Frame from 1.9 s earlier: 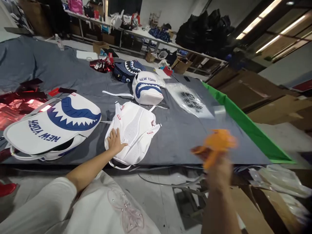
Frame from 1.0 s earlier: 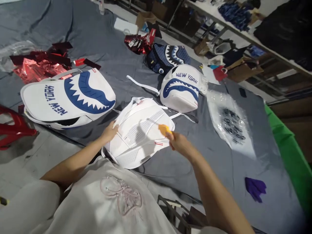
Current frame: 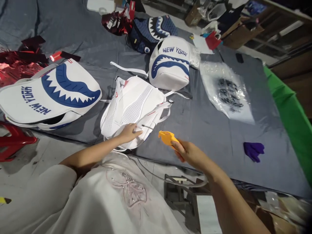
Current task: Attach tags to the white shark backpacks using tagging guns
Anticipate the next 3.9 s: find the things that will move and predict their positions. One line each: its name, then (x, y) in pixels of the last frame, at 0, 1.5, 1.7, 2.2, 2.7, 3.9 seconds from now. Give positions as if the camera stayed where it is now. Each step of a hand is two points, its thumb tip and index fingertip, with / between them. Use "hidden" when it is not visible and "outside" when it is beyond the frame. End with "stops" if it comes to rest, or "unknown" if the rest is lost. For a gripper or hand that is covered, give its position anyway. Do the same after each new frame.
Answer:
orange gun tool with thin nozzle: (169, 139) (139, 150) (136, 158) (120, 178) (113, 170) (122, 150)
white New York shark backpack: (134, 112) (134, 111) (134, 109) (129, 111) (136, 110) (137, 103)
left hand: (140, 130)/(138, 124) (111, 108)/(119, 116) (111, 107)/(121, 115) (110, 126)/(113, 121) (104, 152)/(115, 145) (116, 139)/(115, 139)
right hand: (173, 138)/(177, 149) (135, 154)/(137, 156) (133, 164)/(134, 165) (117, 180)/(118, 178) (110, 174)/(110, 172) (118, 153)/(120, 153)

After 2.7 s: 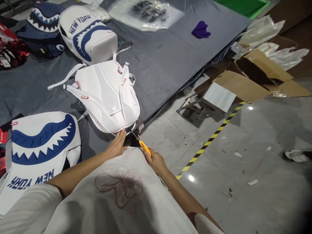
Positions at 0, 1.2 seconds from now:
orange gun tool with thin nozzle: (145, 148) (134, 130)
left hand: (126, 146)/(127, 134) (123, 130)/(122, 131)
right hand: (146, 151)/(145, 152) (134, 134)/(136, 134)

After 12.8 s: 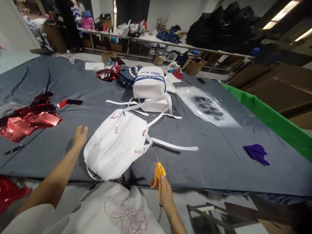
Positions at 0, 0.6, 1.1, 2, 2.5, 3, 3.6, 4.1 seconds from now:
orange gun tool with thin nozzle: (159, 174) (136, 132) (115, 144) (162, 152) (156, 158) (146, 166) (133, 170) (130, 170)
white New York shark backpack: (117, 144) (113, 140) (114, 138) (116, 140) (122, 140) (118, 138) (118, 137) (119, 135)
right hand: (162, 174)/(153, 180) (136, 130)/(138, 138) (117, 139)/(121, 144) (161, 148)/(170, 159) (156, 154)/(165, 164) (145, 166)/(152, 178) (132, 168)/(135, 179) (130, 169)/(133, 178)

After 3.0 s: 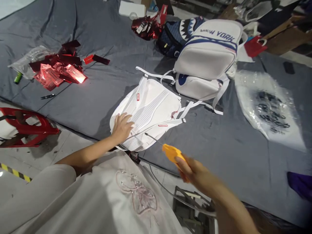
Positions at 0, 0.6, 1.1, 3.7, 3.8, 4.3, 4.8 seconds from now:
orange gun tool with thin nozzle: (173, 155) (153, 152) (150, 150) (155, 163) (156, 167) (138, 166) (137, 164)
left hand: (132, 130)/(135, 127) (128, 123)/(131, 122) (126, 120)/(127, 121) (129, 115)/(135, 118) (130, 115)/(136, 118) (132, 116)/(138, 120) (129, 143)/(142, 134)
right hand: (173, 156)/(176, 169) (154, 151)/(153, 160) (150, 150)/(150, 158) (155, 170)/(154, 170) (155, 173)/(154, 173) (136, 170)/(135, 172) (138, 166)/(134, 169)

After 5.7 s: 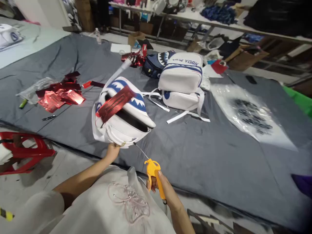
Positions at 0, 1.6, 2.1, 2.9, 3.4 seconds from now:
orange gun tool with thin nozzle: (154, 171) hidden hidden (138, 147) (137, 143)
white New York shark backpack: hidden (127, 120) (120, 115) (121, 113) (125, 113)

